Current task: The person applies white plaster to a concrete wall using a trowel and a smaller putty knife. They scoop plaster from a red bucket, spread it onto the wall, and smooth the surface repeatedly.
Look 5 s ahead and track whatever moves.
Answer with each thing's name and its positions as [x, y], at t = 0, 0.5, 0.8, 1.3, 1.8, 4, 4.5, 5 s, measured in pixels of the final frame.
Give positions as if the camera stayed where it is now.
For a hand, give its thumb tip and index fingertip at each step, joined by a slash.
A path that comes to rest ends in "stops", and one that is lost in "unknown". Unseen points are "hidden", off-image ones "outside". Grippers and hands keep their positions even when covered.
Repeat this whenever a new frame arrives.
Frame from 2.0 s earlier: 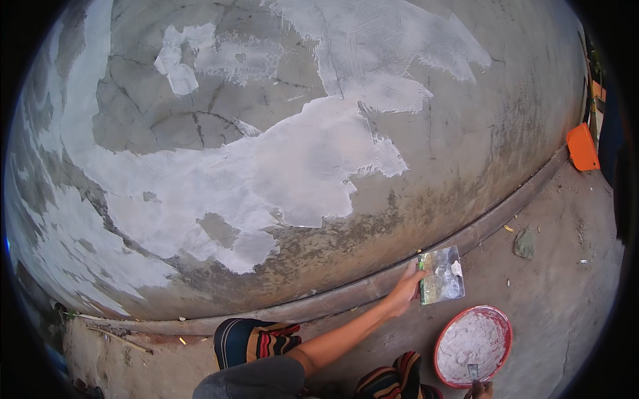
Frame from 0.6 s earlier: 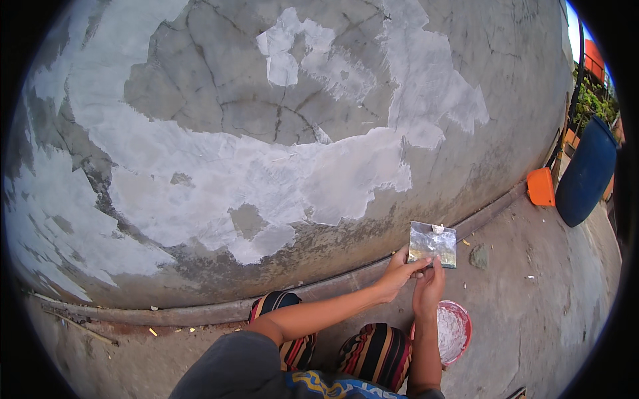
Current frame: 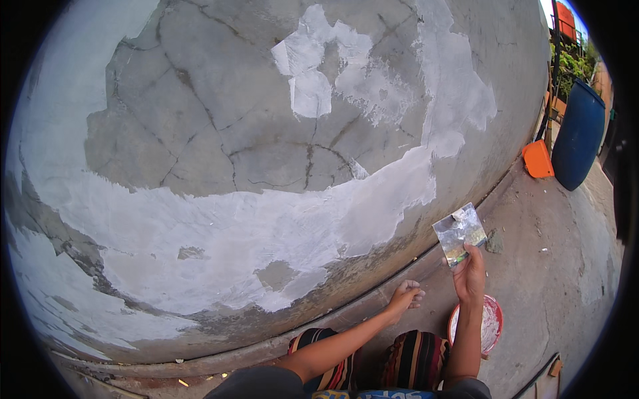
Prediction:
wide rectangular metal trowel blade: [459, 233] [435, 266] [456, 293] [435, 279] [419, 278] [358, 170] [400, 160] [401, 176]
left hand: [419, 288]/[419, 286] [445, 327]/[449, 324] [447, 332]/[451, 330] [297, 328]/[292, 323] [47, 245]/[30, 239] unknown
right hand: [468, 243]/[462, 233] [447, 270]/[440, 263] [469, 298]/[462, 292] [445, 286]/[439, 279] [430, 283]/[422, 278] [349, 194]/[361, 168] [391, 177]/[396, 171] [385, 195]/[388, 189]

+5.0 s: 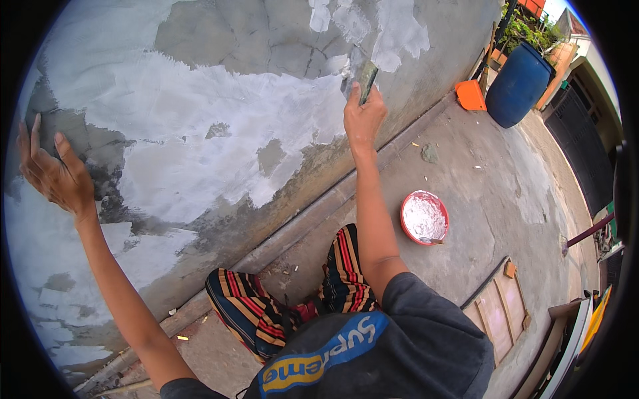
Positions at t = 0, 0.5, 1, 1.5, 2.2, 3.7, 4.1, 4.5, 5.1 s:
wide rectangular metal trowel blade: [359, 75] [361, 75] [338, 84] [356, 87] [348, 57] [373, 58] [367, 56] [344, 60] [342, 62]
right hand: [349, 86]/[350, 84] [352, 86]/[355, 88] [339, 94]/[342, 93] [350, 95]/[353, 96] [340, 71]/[347, 59] [367, 68]/[369, 66] [365, 63]/[361, 61] [340, 69]/[340, 63] [340, 71]/[336, 70]

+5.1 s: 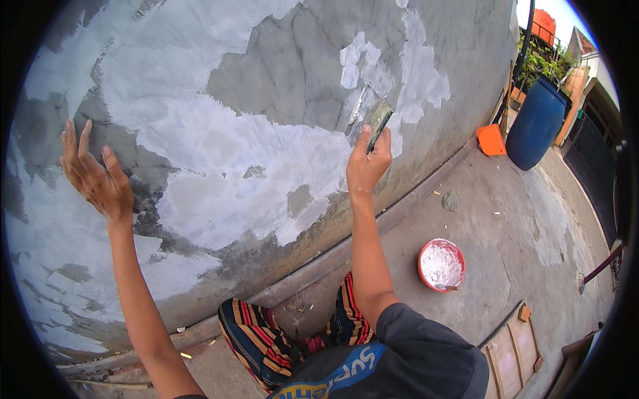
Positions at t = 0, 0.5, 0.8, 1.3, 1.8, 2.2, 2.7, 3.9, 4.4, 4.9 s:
wide rectangular metal trowel blade: [368, 118] [352, 91] [342, 67] [308, 123] [319, 53] [307, 130] [296, 125] [301, 153] [311, 142] [307, 130]
right hand: [367, 126]/[363, 125] [350, 103]/[351, 92] [349, 92]/[347, 63] [319, 140]/[301, 118] [346, 67]/[327, 46] [327, 145]/[304, 126] [304, 149]/[291, 124] [313, 170]/[298, 150] [324, 161]/[309, 139] [320, 151]/[306, 129]

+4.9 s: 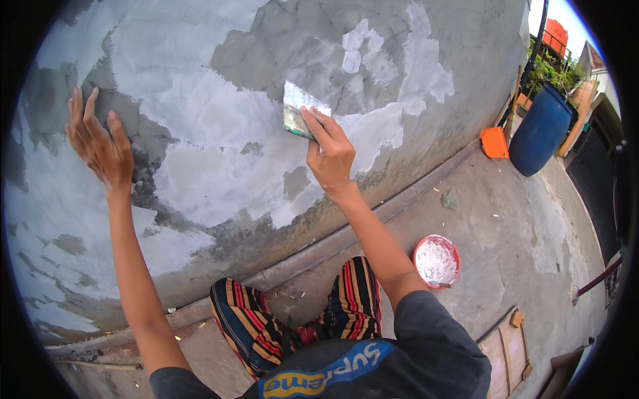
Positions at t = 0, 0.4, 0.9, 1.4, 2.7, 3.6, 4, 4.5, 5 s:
wide rectangular metal trowel blade: [306, 111] [286, 73] [306, 51] [269, 94] [270, 63] [281, 33] [244, 76] [232, 112] [227, 137]
right hand: [318, 133]/[304, 109] [298, 99]/[282, 69] [322, 85]/[308, 51] [296, 115]/[273, 88] [301, 72]/[261, 53] [324, 54]/[286, 25] [285, 85]/[253, 64] [261, 127]/[230, 104] [250, 152]/[221, 129]

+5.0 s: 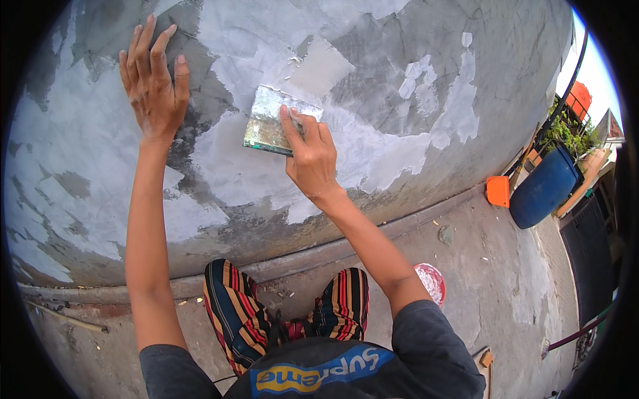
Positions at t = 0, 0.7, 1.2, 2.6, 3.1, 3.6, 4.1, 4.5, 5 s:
wide rectangular metal trowel blade: [283, 122] [321, 66] [265, 79] [329, 48] [297, 138] [277, 146] [257, 106] [383, 84] [248, 97]
right hand: [298, 143]/[281, 112] [334, 98]/[323, 59] [294, 105]/[271, 67] [367, 63]/[329, 37] [326, 141]/[293, 122] [303, 166]/[276, 139] [264, 137]/[259, 96] [369, 99]/[372, 98] [259, 116]/[258, 89]

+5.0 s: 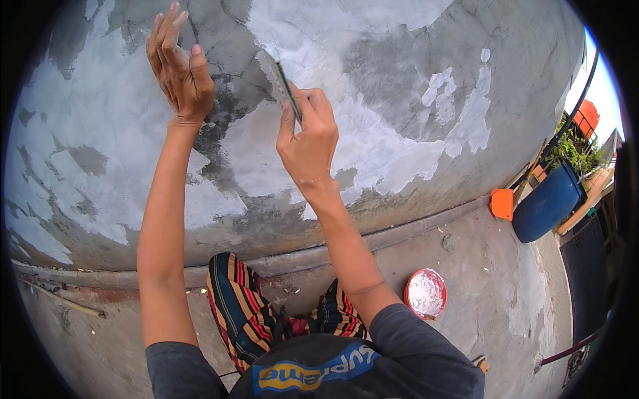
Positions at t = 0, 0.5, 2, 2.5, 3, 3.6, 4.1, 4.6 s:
wide rectangular metal trowel blade: [285, 90] [264, 78] [490, 34] [468, 44] [482, 36] [488, 31] [424, 61] [478, 40]
right hand: [293, 108]/[295, 82] [268, 97]/[271, 81] [486, 45]/[492, 35] [470, 59]/[473, 42] [481, 39]/[482, 39] [484, 48]/[487, 30] [435, 78]/[427, 50] [473, 49]/[474, 41]

